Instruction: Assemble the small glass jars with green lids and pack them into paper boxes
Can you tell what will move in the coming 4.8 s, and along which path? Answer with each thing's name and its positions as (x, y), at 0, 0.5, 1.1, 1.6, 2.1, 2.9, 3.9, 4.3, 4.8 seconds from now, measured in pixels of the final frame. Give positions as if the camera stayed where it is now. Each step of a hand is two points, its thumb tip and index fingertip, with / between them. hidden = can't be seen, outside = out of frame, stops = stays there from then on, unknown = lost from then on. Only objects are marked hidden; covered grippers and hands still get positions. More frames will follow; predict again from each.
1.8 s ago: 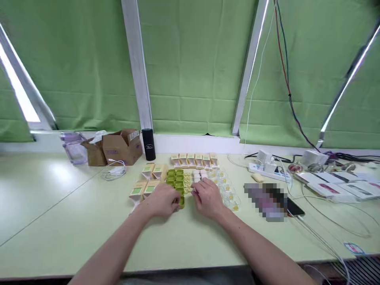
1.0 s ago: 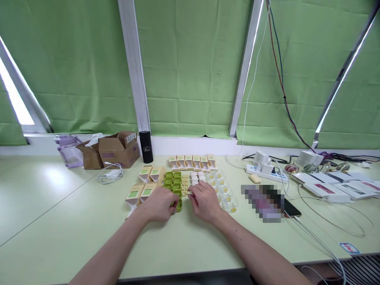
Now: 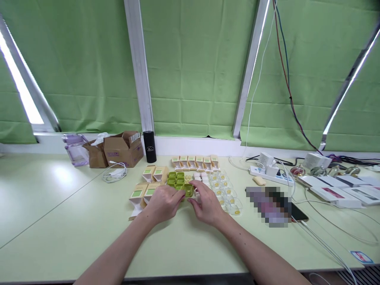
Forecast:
green square plastic lid: (188, 191) (193, 174) (192, 178) (191, 179) (190, 182) hidden (189, 184) (190, 176) (189, 176)
left hand: (181, 196)/(182, 199) (185, 179)/(186, 165) (188, 184)/(191, 171) (189, 184)/(190, 176) (186, 181)/(187, 192) (175, 175)/(178, 181) (177, 177)/(180, 179) (183, 183)/(185, 173) (185, 181)/(186, 173)
right hand: (191, 199)/(187, 184) (195, 180)/(193, 168) (196, 183)/(195, 172) (197, 185)/(194, 173) (196, 186)/(189, 175) (175, 247)/(168, 238) (187, 191)/(184, 180) (189, 182)/(193, 169) (190, 182)/(192, 172)

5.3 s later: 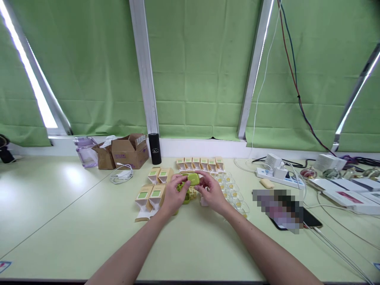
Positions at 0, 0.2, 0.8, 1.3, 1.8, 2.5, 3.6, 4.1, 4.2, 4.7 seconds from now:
green square plastic lid: (193, 180) (194, 180) (194, 182) (184, 173) (184, 174) (184, 174) (192, 180) (192, 182) stops
small pale yellow plastic key: hidden hidden hidden hidden hidden (196, 188) (198, 179) (196, 182) stops
left hand: (190, 181)/(191, 179) (189, 181)/(191, 180) (190, 187)/(196, 175) (187, 177)/(183, 166) (188, 178)/(182, 167) (189, 180)/(182, 169) (196, 186)/(191, 174) (196, 189)/(193, 176) stops
right hand: (195, 186)/(193, 173) (194, 186)/(194, 174) (194, 185)/(194, 176) (198, 190)/(194, 193) (198, 201)/(195, 201) (202, 188)/(196, 191) (197, 180)/(200, 178) (199, 183)/(194, 183) (200, 183)/(194, 183) (199, 183)/(195, 186)

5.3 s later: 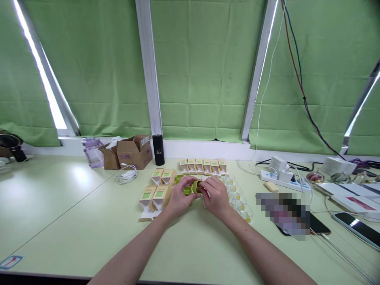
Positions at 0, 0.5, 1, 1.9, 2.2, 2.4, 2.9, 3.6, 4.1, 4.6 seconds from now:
left hand: (199, 194)/(197, 181) (195, 189)/(193, 176) (195, 186)/(194, 175) (194, 184)/(193, 189) (194, 184)/(193, 188) stops
right hand: (201, 186)/(198, 189) (204, 190)/(197, 178) (203, 189)/(198, 175) (203, 191)/(197, 179) stops

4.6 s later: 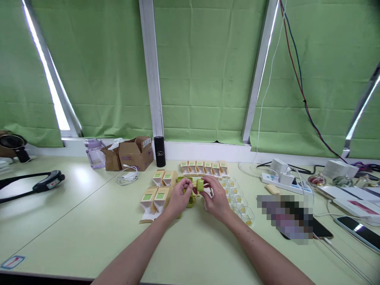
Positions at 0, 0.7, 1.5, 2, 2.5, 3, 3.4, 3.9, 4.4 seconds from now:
left hand: (195, 183)/(192, 187) (196, 191)/(197, 177) (195, 191)/(199, 179) (195, 190)/(198, 179) (195, 190)/(198, 179) (195, 190)/(198, 178) (194, 188)/(198, 178) (194, 184)/(195, 182) (195, 185)/(195, 178)
right hand: (203, 191)/(200, 179) (205, 190)/(202, 176) (204, 192)/(196, 186) (204, 191)/(196, 186) (204, 191)/(195, 187) (204, 191)/(196, 184) (204, 187)/(200, 179) stops

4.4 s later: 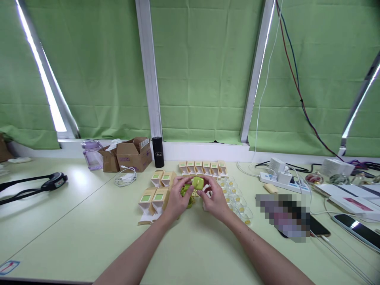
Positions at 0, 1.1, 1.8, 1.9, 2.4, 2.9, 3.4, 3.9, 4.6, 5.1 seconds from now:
green square plastic lid: (198, 183) (188, 179) (191, 176) (190, 178) (193, 182) (194, 182) (194, 183) (196, 183) (198, 185) (199, 185)
small white rounded cube: hidden (207, 205) (205, 203) (203, 198) (209, 177) (209, 181) (209, 181) (205, 183) stops
left hand: (193, 185)/(193, 178) (193, 185)/(185, 175) (197, 183)/(187, 172) (196, 184)/(187, 174) (197, 188)/(190, 176) (199, 190)/(192, 177) (198, 190)/(193, 176) (197, 190)/(195, 177) (198, 192)/(200, 179) (200, 193)/(199, 180)
right hand: (199, 191)/(198, 178) (209, 199)/(207, 198) (208, 207)/(207, 202) (202, 201)/(205, 197) (212, 177)/(209, 178) (208, 183)/(209, 177) (206, 181)/(207, 178) (203, 183)/(203, 180) (201, 184)/(202, 184) (201, 182)/(201, 186)

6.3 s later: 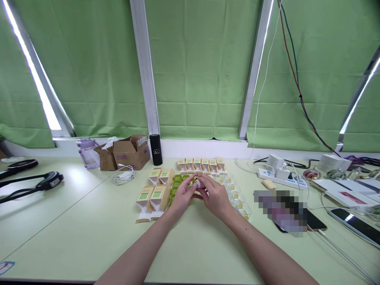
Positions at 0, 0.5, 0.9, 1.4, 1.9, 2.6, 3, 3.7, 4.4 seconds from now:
green square plastic lid: (195, 181) (193, 181) (192, 180) (192, 180) (192, 182) (192, 181) (193, 181) (197, 182) (186, 175)
small white rounded cube: (198, 184) (195, 185) (194, 184) (194, 184) (194, 185) (194, 184) (195, 184) (192, 179) (190, 174)
left hand: (200, 184)/(201, 174) (197, 184)/(199, 173) (197, 183)/(196, 173) (195, 183)/(196, 174) (199, 184)/(198, 173) (199, 183)/(198, 175) (198, 183)/(197, 175) (193, 187)/(199, 174) (188, 175)/(189, 176)
right hand: (201, 186)/(194, 178) (200, 187)/(194, 179) (200, 187)/(193, 178) (199, 187)/(192, 177) (200, 189)/(193, 179) (200, 188)/(192, 178) (199, 190)/(194, 176) (202, 176)/(201, 181) (215, 186)/(213, 188)

